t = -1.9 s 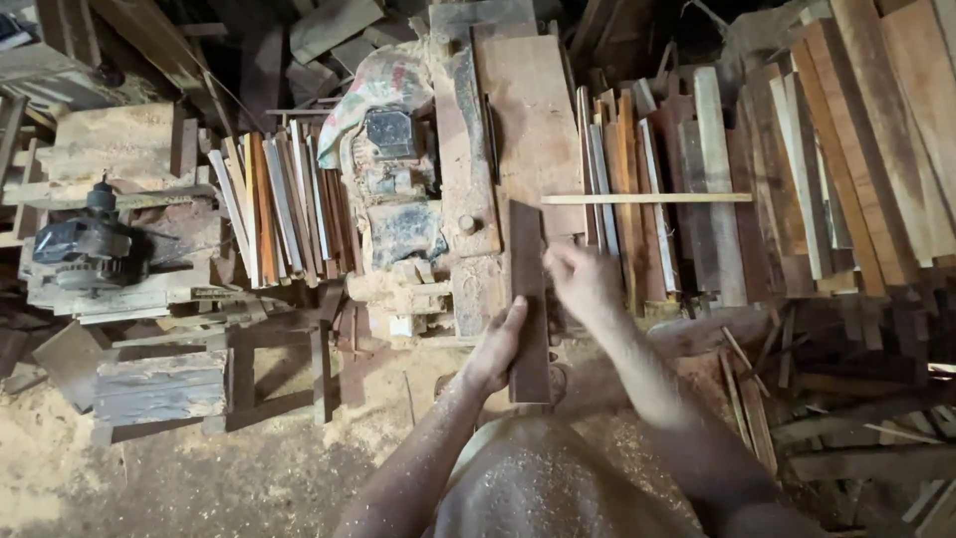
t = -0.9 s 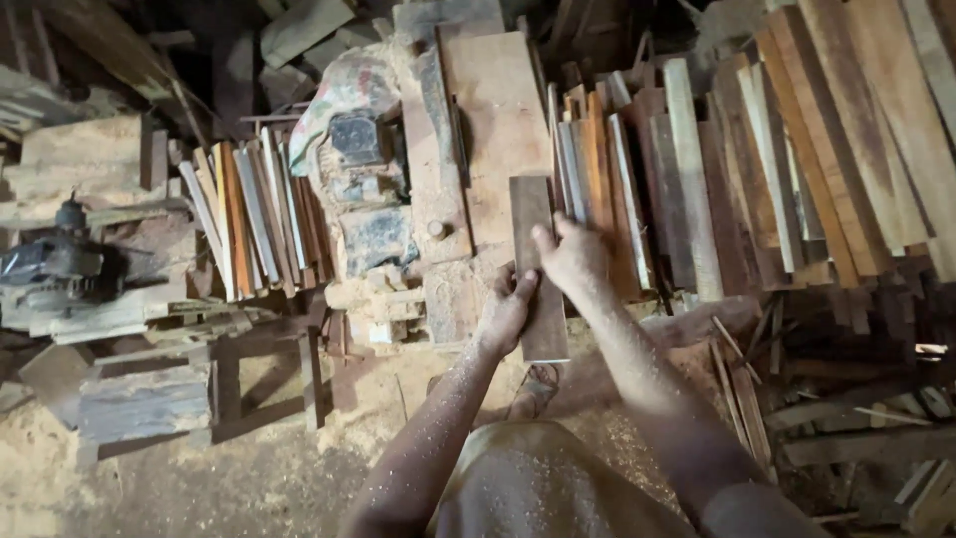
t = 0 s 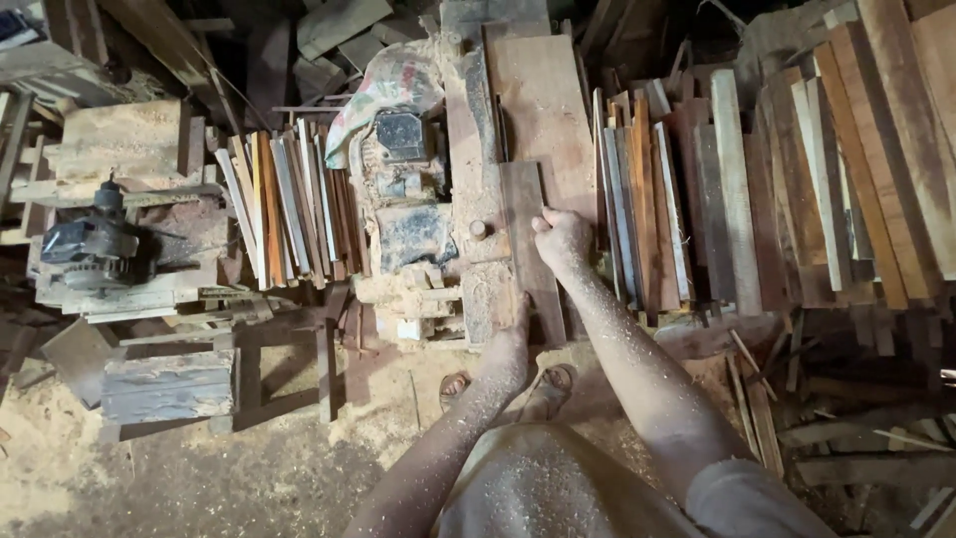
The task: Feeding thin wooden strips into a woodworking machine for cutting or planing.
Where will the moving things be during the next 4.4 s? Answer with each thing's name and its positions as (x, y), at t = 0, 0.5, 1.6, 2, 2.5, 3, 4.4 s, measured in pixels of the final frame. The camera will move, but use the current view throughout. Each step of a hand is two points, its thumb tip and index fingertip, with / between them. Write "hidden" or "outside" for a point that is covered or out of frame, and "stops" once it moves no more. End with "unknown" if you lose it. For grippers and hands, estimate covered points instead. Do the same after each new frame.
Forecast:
dark brown wooden board: (530, 254) (526, 211) (552, 296) (566, 258) (535, 266) (532, 245) (604, 214)
left hand: (533, 358)/(526, 300) (541, 308)/(526, 255) (533, 321)/(540, 338) (557, 332)/(557, 317) (561, 376)/(532, 317) (544, 349)/(528, 287) (586, 291)/(578, 269)
right hand: (534, 221)/(541, 211) (534, 230)/(541, 218) (572, 302)/(567, 265) (566, 238)/(565, 232) (531, 246)/(542, 237) (531, 223)/(538, 219) (607, 228)/(622, 210)

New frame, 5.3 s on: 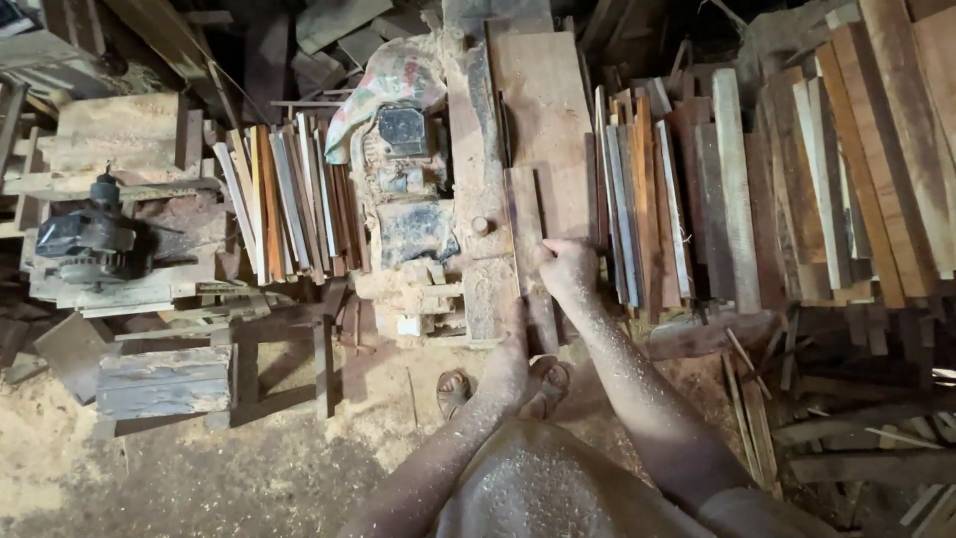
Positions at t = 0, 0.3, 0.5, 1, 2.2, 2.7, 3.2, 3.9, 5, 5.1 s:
dark brown wooden board: (530, 257) (529, 247) (528, 230) (522, 189) (541, 257) (528, 265) (523, 235) (521, 186) (610, 230) (602, 233)
left hand: (550, 360)/(517, 305) (536, 351)/(529, 296) (547, 332)/(528, 275) (533, 278)/(525, 234) (540, 331)/(533, 317) (540, 360)/(524, 308) (542, 332)/(525, 268) (526, 273)/(519, 227) (588, 274)/(585, 265) (591, 268)/(590, 277)
right hand: (531, 249)/(536, 244) (535, 237)/(534, 232) (532, 223)/(531, 219) (523, 211)/(529, 206) (540, 236)/(544, 248) (524, 243)/(535, 236) (520, 223)/(530, 219) (520, 212)/(533, 209) (611, 243)/(622, 238) (601, 248)/(612, 243)

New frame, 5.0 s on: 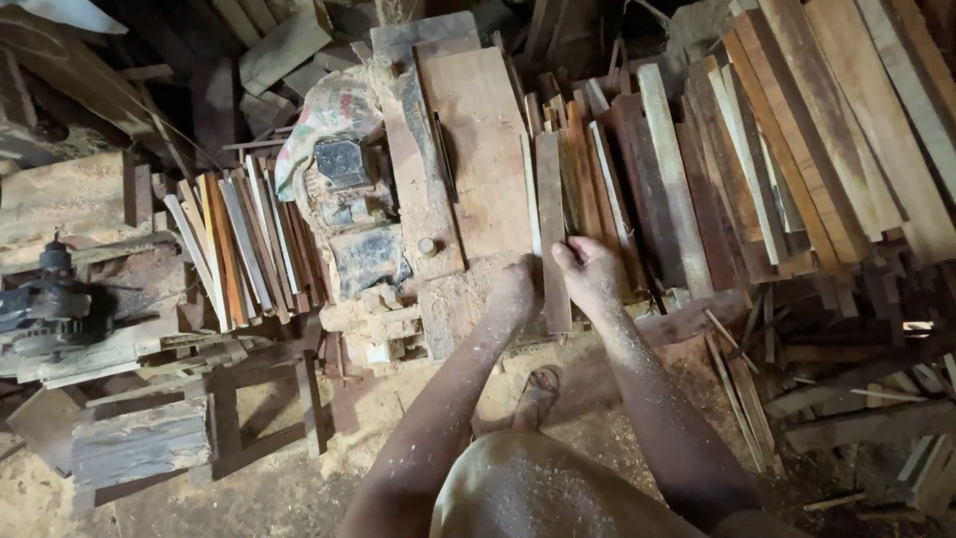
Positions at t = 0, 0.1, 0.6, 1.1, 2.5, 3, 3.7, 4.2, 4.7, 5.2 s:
dark brown wooden board: (553, 232) (545, 235) (482, 281) (473, 261) (485, 316) (482, 276) (473, 266) (463, 235) (453, 188) (507, 277)
left hand: (538, 278)/(535, 268) (534, 273)/(539, 281) (506, 358)/(492, 344) (489, 362)/(473, 314) (479, 354)/(484, 371) (501, 355)/(496, 345) (506, 372)/(486, 318) (489, 343)/(481, 288) (466, 275)/(461, 225) (515, 350)/(506, 334)
right hand: (554, 244)/(566, 238) (545, 251)/(558, 244) (478, 263)/(487, 253) (470, 241)/(477, 234) (497, 325)/(476, 297) (475, 251)/(478, 246) (463, 248)/(473, 242) (463, 260)/(475, 251) (462, 219)/(471, 213) (508, 306)/(523, 295)

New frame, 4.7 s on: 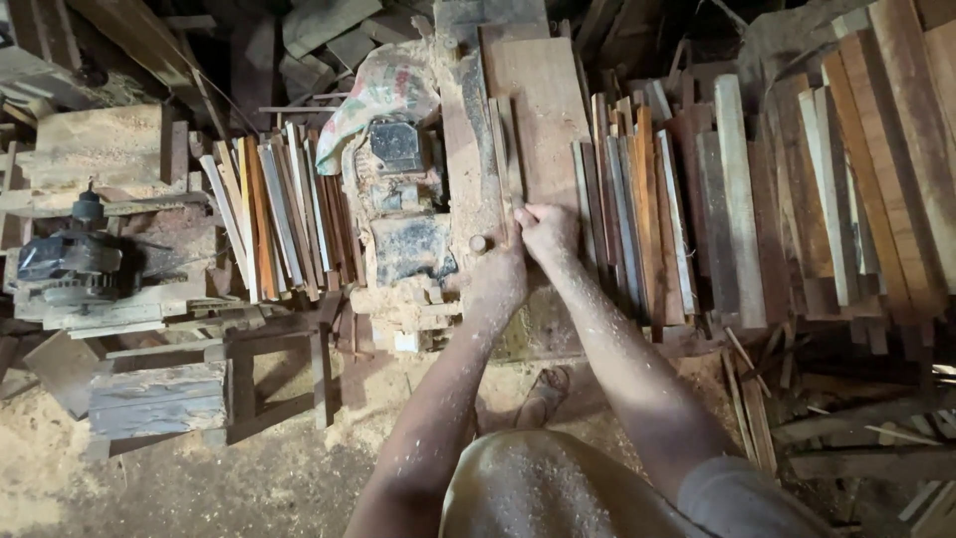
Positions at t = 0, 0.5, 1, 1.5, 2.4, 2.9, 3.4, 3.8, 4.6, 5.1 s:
dark brown wooden board: (509, 182) (557, 283) (612, 244) (527, 282) (515, 251) (512, 221) (506, 188) (522, 288) (521, 282) (515, 263)
pale grey wooden strip: hidden hidden (582, 219) (606, 232) stops
left hand: (515, 275)/(515, 222) (558, 359)/(548, 340) (603, 295)/(601, 295) (552, 367)/(536, 352) (527, 363)/(519, 334) (538, 333)/(523, 283) (511, 277)/(512, 229) (539, 347)/(528, 353) (562, 399)/(528, 336) (531, 375)/(523, 316)
right hand: (513, 215)/(521, 210) (556, 313)/(569, 302) (607, 281)/(616, 272) (513, 281)/(528, 265) (505, 247)/(516, 246) (518, 258)/(521, 259) (509, 216)/(513, 215) (538, 328)/(533, 316) (511, 276)/(518, 267) (509, 252)/(515, 245)

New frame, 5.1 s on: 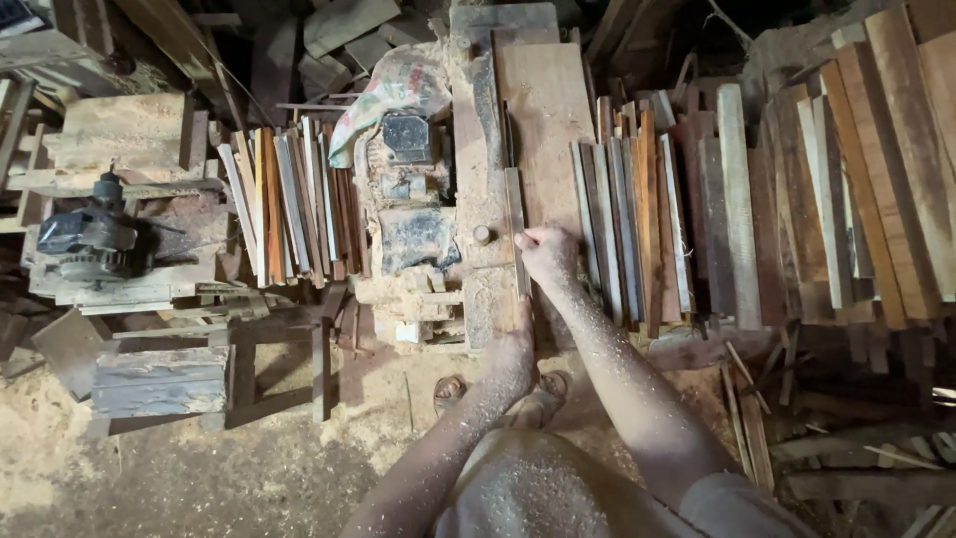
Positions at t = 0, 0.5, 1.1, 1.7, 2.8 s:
dark brown wooden board: (518, 251) (517, 210) (511, 175) (552, 280) (599, 238)
left hand: (529, 361)/(524, 302) (542, 317)/(527, 279) (532, 266)/(515, 215) (576, 341)/(567, 335) (618, 289)/(598, 304)
right hand: (514, 240)/(519, 235) (521, 244)/(528, 242) (517, 201)/(519, 201) (557, 325)/(560, 322) (594, 280)/(582, 295)

